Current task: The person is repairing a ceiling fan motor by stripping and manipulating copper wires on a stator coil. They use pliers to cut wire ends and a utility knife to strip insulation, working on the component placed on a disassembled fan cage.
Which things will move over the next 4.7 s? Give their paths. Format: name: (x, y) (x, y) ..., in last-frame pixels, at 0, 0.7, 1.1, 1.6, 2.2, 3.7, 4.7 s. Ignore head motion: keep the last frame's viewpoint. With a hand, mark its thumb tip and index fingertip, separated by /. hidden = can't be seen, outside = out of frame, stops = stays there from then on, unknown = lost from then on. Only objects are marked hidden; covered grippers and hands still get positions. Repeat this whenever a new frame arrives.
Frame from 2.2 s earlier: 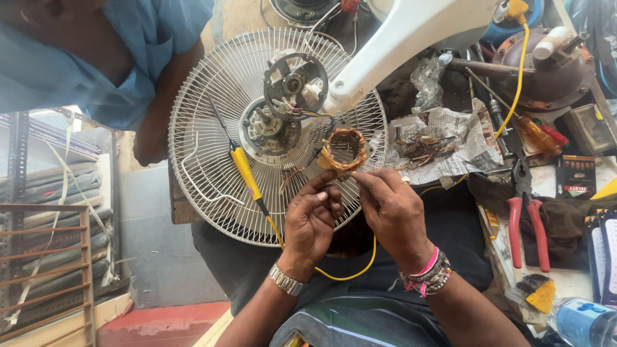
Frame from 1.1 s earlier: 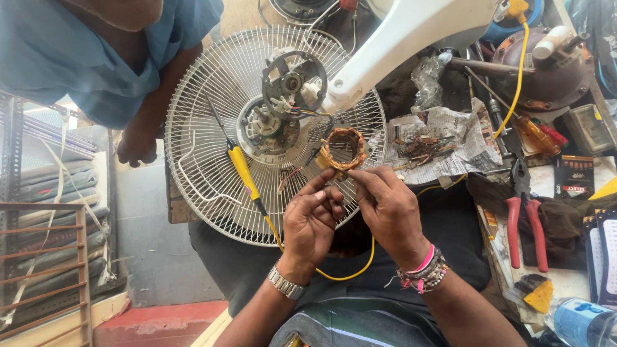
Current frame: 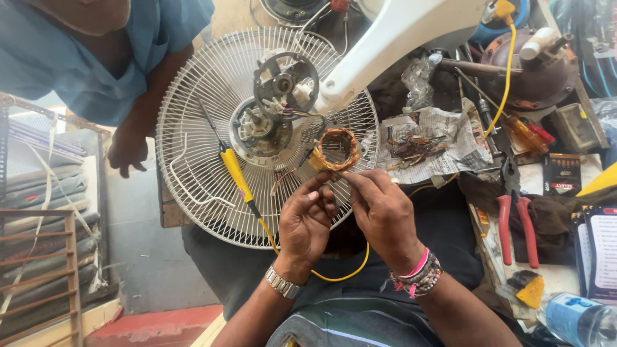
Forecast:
red utility knife: hidden hidden hidden hidden hidden (353, 197) (375, 197)
left hand: (313, 194)/(327, 174) (309, 190)/(324, 172) (308, 189)/(325, 171) (309, 188)/(323, 176) (324, 185)/(323, 170) (323, 180)/(319, 172) (329, 207)/(331, 206)
right hand: (352, 187)/(347, 172) (352, 186)/(347, 171) (350, 187)/(346, 172) (348, 188)/(342, 176) (357, 189)/(346, 175) (362, 205)/(358, 195) (369, 212)/(368, 190)

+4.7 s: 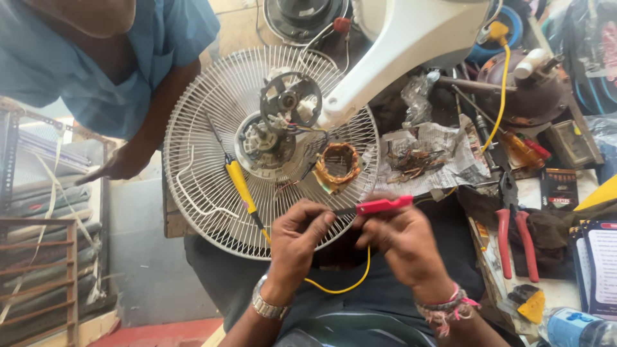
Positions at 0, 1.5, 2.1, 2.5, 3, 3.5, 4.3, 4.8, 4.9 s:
red utility knife: (376, 206) (370, 181) (373, 184) (373, 181) (371, 182) (396, 198) (400, 203) (402, 208) (403, 208)
left hand: (331, 216)/(333, 216) (328, 189)/(327, 176) (327, 191)/(327, 181) (328, 189)/(323, 178) (327, 191)/(327, 177) (319, 176)/(316, 166) (320, 182)/(321, 164) (318, 173)/(317, 164) (319, 174)/(316, 165)
right hand: (371, 221)/(369, 200) (342, 187)/(345, 177) (345, 189)/(345, 182) (343, 185)/(346, 177) (342, 185)/(345, 177) (367, 202)/(370, 192) (372, 208)/(374, 197) (375, 212)/(376, 203) (376, 213)/(377, 204)

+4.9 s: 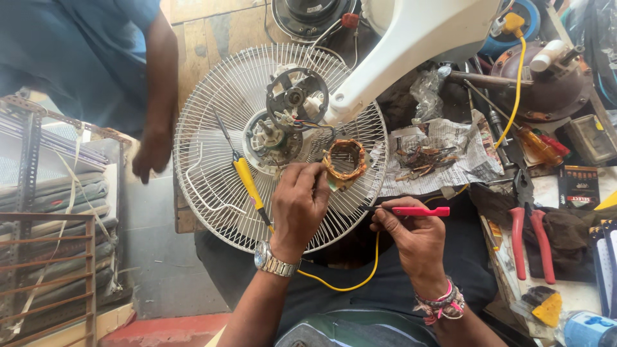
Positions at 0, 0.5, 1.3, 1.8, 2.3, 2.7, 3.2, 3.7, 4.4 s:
left hand: (324, 175)/(322, 166) (324, 166)/(319, 160) (324, 181)/(317, 169) (325, 176)/(321, 167) (328, 173)/(321, 166) (315, 169)/(310, 162) (326, 168)/(322, 160) (323, 164)/(318, 154) (327, 166)/(326, 158)

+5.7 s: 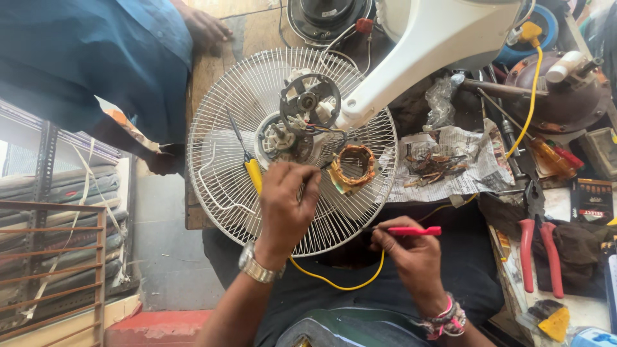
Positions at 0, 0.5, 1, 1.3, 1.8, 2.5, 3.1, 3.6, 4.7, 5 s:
red utility knife: (403, 230) (387, 240) (385, 241) (387, 237) (390, 252) (409, 256) (405, 255) (398, 245) stops
left hand: (318, 176)/(316, 170) (337, 185)/(328, 167) (337, 191)/(341, 162) (338, 189)/(343, 162) (339, 187)/(328, 165) (341, 192)/(333, 177) (345, 190)/(339, 180) (342, 186)/(344, 179) (347, 182)/(343, 177) (347, 180)/(340, 179)
right hand: (377, 235)/(378, 229) (364, 246)/(364, 240) (362, 249)/(362, 243) (362, 243)/(362, 236) (368, 255)/(363, 244) (397, 252)/(389, 239) (427, 299)/(400, 230) (396, 244)/(394, 226) (397, 246)/(396, 231) (397, 247)/(395, 232)

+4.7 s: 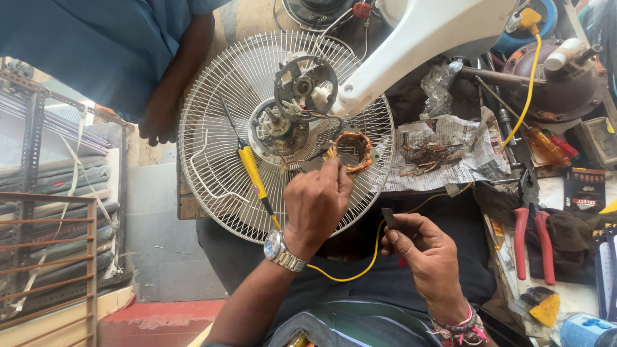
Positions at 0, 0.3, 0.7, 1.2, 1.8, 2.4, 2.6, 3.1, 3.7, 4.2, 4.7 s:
red utility knife: (394, 234) (394, 234) (392, 232) (391, 230) (392, 230) (392, 230) (395, 230) hidden hidden hidden (404, 193)
left hand: (344, 169)/(340, 164) (343, 168)/(336, 167) (333, 165)/(332, 166) (335, 179)/(331, 175) (338, 183)/(337, 171) (337, 186)/(343, 162) (339, 182)/(339, 165) (341, 177)/(334, 164) (344, 173)/(337, 166) (345, 177)/(339, 169) (342, 186)/(338, 179)
right hand: (394, 235)/(392, 219) (393, 236)/(391, 221) (391, 234)/(389, 219) (390, 233)/(388, 217) (390, 232)/(389, 217) (390, 232)/(388, 217) (391, 232)/(391, 214) (348, 177)/(350, 158) (348, 170)/(350, 164) (351, 170)/(352, 164) (381, 190)/(389, 172)

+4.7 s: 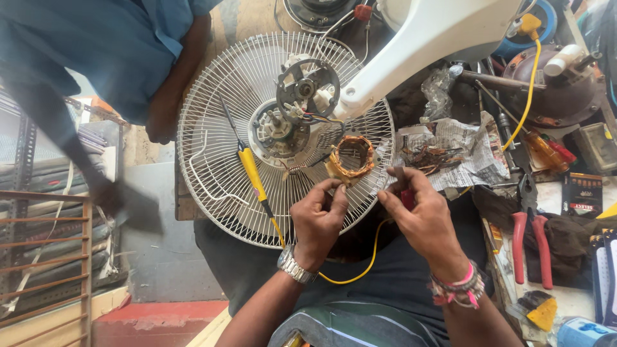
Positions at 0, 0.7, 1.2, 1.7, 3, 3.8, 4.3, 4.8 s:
red utility knife: (406, 197) (368, 191) (364, 194) (356, 198) (367, 209) (379, 215) (383, 209) (378, 208)
left hand: (343, 189)/(340, 181) (326, 191)/(339, 177) (329, 193)/(340, 178) (326, 192)/(338, 179) (341, 188)/(334, 167) (342, 191)/(340, 172) (341, 191)/(336, 174) (343, 198)/(343, 179)
right hand: (383, 193)/(390, 174) (365, 197)/(365, 180) (362, 201)/(363, 184) (349, 202)/(353, 189) (360, 211)/(369, 209) (372, 216)/(379, 215) (375, 209)/(381, 200) (364, 200)/(366, 190)

